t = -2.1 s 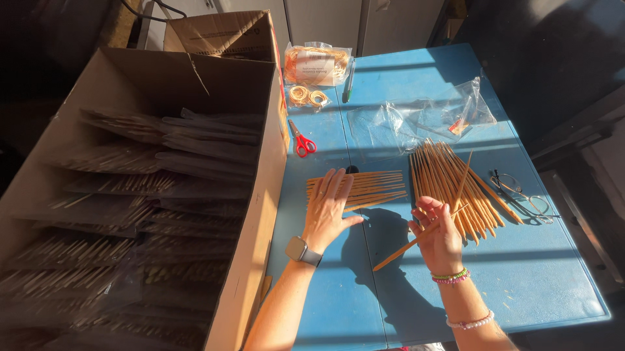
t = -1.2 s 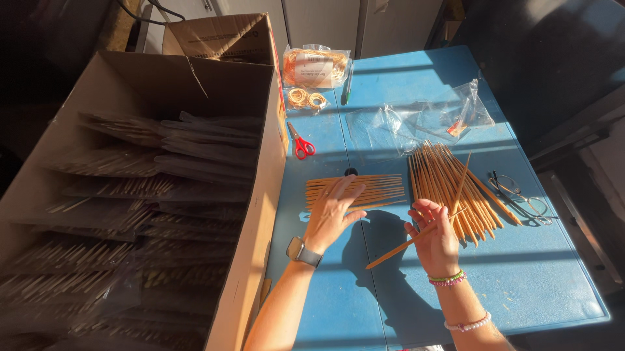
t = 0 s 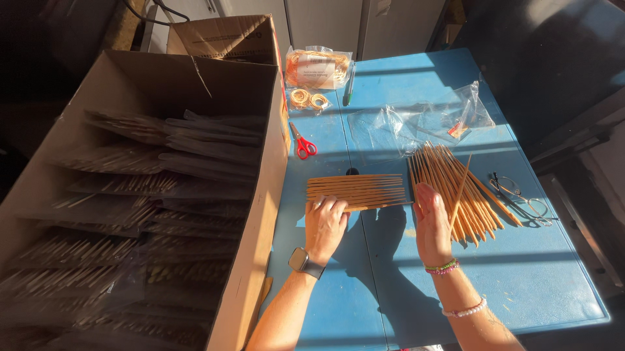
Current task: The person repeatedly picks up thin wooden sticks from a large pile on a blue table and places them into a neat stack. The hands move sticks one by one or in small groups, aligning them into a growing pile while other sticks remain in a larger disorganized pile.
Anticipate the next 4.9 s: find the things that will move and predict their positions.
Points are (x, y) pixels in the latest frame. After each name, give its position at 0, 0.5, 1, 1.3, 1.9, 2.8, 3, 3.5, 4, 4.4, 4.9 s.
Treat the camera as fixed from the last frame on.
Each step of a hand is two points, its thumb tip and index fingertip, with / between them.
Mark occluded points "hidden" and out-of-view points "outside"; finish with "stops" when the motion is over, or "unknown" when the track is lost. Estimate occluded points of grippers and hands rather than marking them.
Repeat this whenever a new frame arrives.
thin wooden stick: (459, 195) (459, 195) (459, 195) (462, 193) (457, 172) (352, 219) (359, 216) stops
left hand: (349, 213)/(346, 206) (300, 185)/(297, 170) (296, 181)/(298, 168) (289, 185)/(294, 172) (325, 194)/(325, 185) (346, 224)/(347, 215) (350, 228)/(341, 180) (347, 222)/(342, 179) (292, 184)/(298, 168) (291, 184)/(303, 167) (286, 188)/(299, 174)
right hand: (438, 198)/(424, 183) (424, 177)/(412, 164) (422, 176)/(408, 163) (439, 174)/(449, 158) (456, 174)/(455, 167) (412, 216)/(432, 194) (379, 229)/(389, 185) (375, 219)/(359, 173) (424, 168)/(409, 155) (419, 172)/(401, 159) (422, 182)/(432, 172)

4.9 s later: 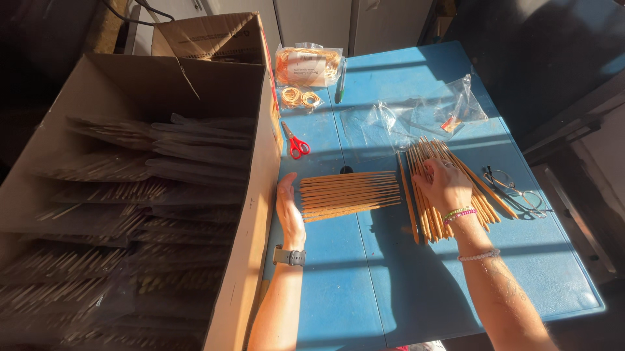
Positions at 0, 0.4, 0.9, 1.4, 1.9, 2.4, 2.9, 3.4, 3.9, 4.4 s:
thin wooden stick: hidden (435, 188) (444, 177) (410, 207) (343, 216) (360, 228) (356, 214) stops
thin wooden stick: hidden (441, 188) (451, 179) (431, 226) (418, 231) (435, 220) (428, 218) (430, 220) (423, 224) (363, 180)
left hand: (279, 188)/(292, 174) (282, 187)/(295, 174) (283, 187)/(297, 176) (392, 242)/(391, 230) (331, 231)/(332, 222) (343, 233)/(345, 229) (347, 222)/(344, 219) (346, 220)/(338, 216) (382, 235)/(375, 232) (342, 186)/(345, 181)
right hand: (416, 177)/(425, 167) (418, 179)/(427, 173) (431, 165)/(439, 156) (408, 202)/(411, 197) (393, 227)/(405, 235) (409, 221)/(411, 206) (407, 215)/(407, 203) (427, 199)/(410, 197) (436, 202)/(412, 190) (439, 211)/(430, 189)

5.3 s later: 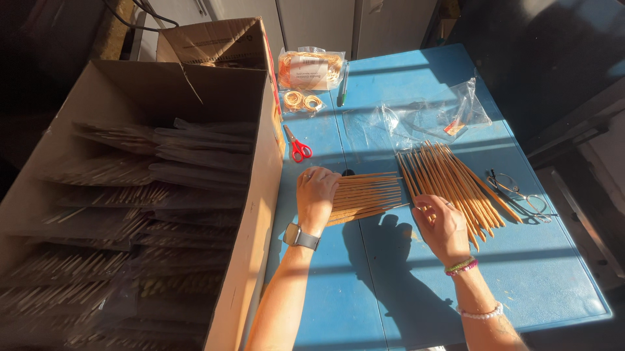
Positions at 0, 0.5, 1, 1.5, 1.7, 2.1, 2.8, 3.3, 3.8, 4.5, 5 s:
thin wooden stick: (410, 192) (414, 199) (435, 198) (355, 196) (349, 181) (345, 181) hidden hidden hidden hidden hidden
thin wooden stick: hidden hidden hidden hidden hidden hidden (425, 198) (425, 199) (429, 196) (422, 190) (381, 208)
left hand: (338, 181)/(338, 175) (353, 222)/(354, 217) (393, 239)/(391, 224) (341, 201)/(341, 196) (325, 191)/(327, 187) (321, 188)/(321, 188) (343, 226)/(341, 227) (356, 241)/(357, 244) (379, 249)/(383, 247) (383, 243)/(383, 227) (355, 220)/(358, 217)
right hand: (412, 209)/(415, 199) (415, 211)/(426, 219) (420, 213)/(416, 217) (391, 196)/(386, 183) (376, 184)/(372, 182) (365, 182)/(367, 181) (419, 189)/(423, 189) (424, 196)/(428, 203) (426, 199)/(430, 203) (423, 191)/(421, 191) (394, 211)/(399, 202)

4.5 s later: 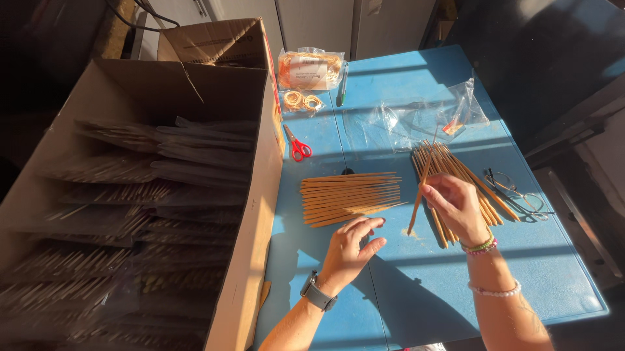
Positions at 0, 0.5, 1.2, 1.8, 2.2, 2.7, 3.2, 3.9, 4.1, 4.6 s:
thin wooden stick: (422, 187) (382, 205) (347, 179) hidden hidden hidden hidden hidden hidden hidden
thin wooden stick: hidden hidden hidden (430, 199) (430, 199) (441, 193) (402, 213) (350, 187) stops
left hand: (384, 240)/(383, 223) (356, 217)/(358, 214) (326, 189)/(327, 186) (341, 212)/(342, 205) (358, 223)/(359, 220) (360, 230)/(362, 228) (384, 240)/(384, 236) (339, 196)/(341, 192) (337, 194)/(337, 192) (336, 197)/(336, 192)
right hand: (423, 188)/(421, 188) (394, 208)/(399, 199) (361, 185)/(362, 184) (415, 178)/(425, 180) (418, 180)/(426, 188) (431, 182)/(432, 184) (412, 206)/(407, 204) (361, 192)/(364, 191) (359, 190)/(361, 188) (369, 185)/(370, 183)

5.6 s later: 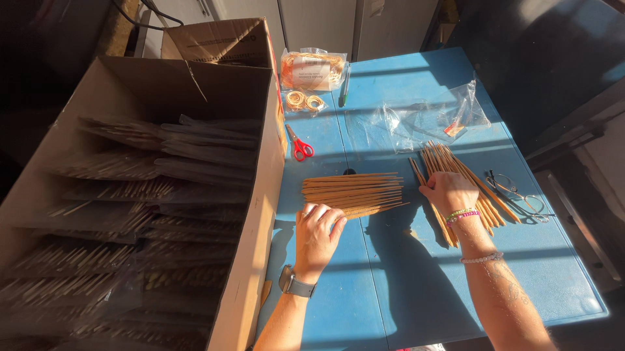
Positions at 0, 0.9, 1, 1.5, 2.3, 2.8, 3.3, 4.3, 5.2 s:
thin wooden stick: (433, 200) (417, 193) (401, 201) (359, 206) (352, 191) hidden hidden hidden hidden
thin wooden stick: hidden hidden hidden hidden hidden (429, 202) (425, 204) (375, 206) (353, 197)
left hand: (346, 219)/(343, 218) (373, 230)/(373, 222) (382, 230)/(381, 225) (345, 211)/(346, 212) (333, 201)/(336, 193) (351, 222)/(351, 215) (358, 227)/(358, 223) (358, 222)/(360, 218) (330, 204)/(332, 199)
right hand: (420, 188)/(430, 192) (419, 180)/(420, 186) (407, 186)/(404, 191) (380, 205)/(379, 201) (371, 194)/(371, 190) (422, 183)/(432, 186) (417, 187)/(429, 193) (401, 199)/(397, 187) (376, 196)/(378, 194)

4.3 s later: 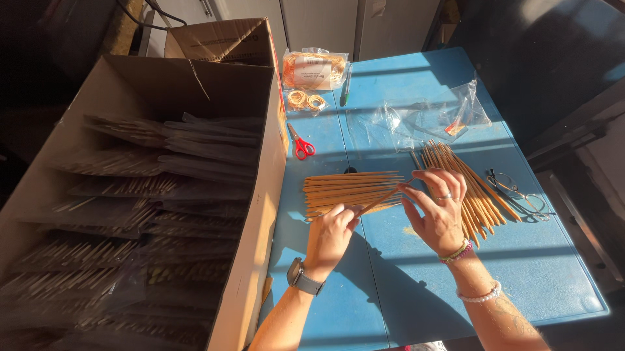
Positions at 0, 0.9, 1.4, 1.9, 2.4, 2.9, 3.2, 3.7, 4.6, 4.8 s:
thin wooden stick: (375, 204) (354, 195) hidden hidden hidden hidden hidden hidden hidden hidden
thin wooden stick: hidden hidden (429, 196) (433, 200) (409, 208) (394, 208) (359, 208) (353, 188) hidden hidden
left hand: (358, 220)/(361, 216) (331, 202)/(333, 197) (339, 209)/(340, 202) (367, 233)/(367, 229) (383, 233)/(386, 230) (368, 228)/(367, 219) (354, 218)/(354, 209) (332, 197)/(335, 190) (359, 226)/(360, 222) (365, 232)/(367, 228)
right hand: (402, 196)/(397, 185) (377, 194)/(379, 192) (416, 180)/(415, 178) (425, 186)/(433, 192) (412, 207)/(407, 211) (400, 212)/(410, 210) (387, 203)/(384, 199) (373, 191)/(373, 187) (427, 185)/(434, 191) (434, 187)/(441, 190)

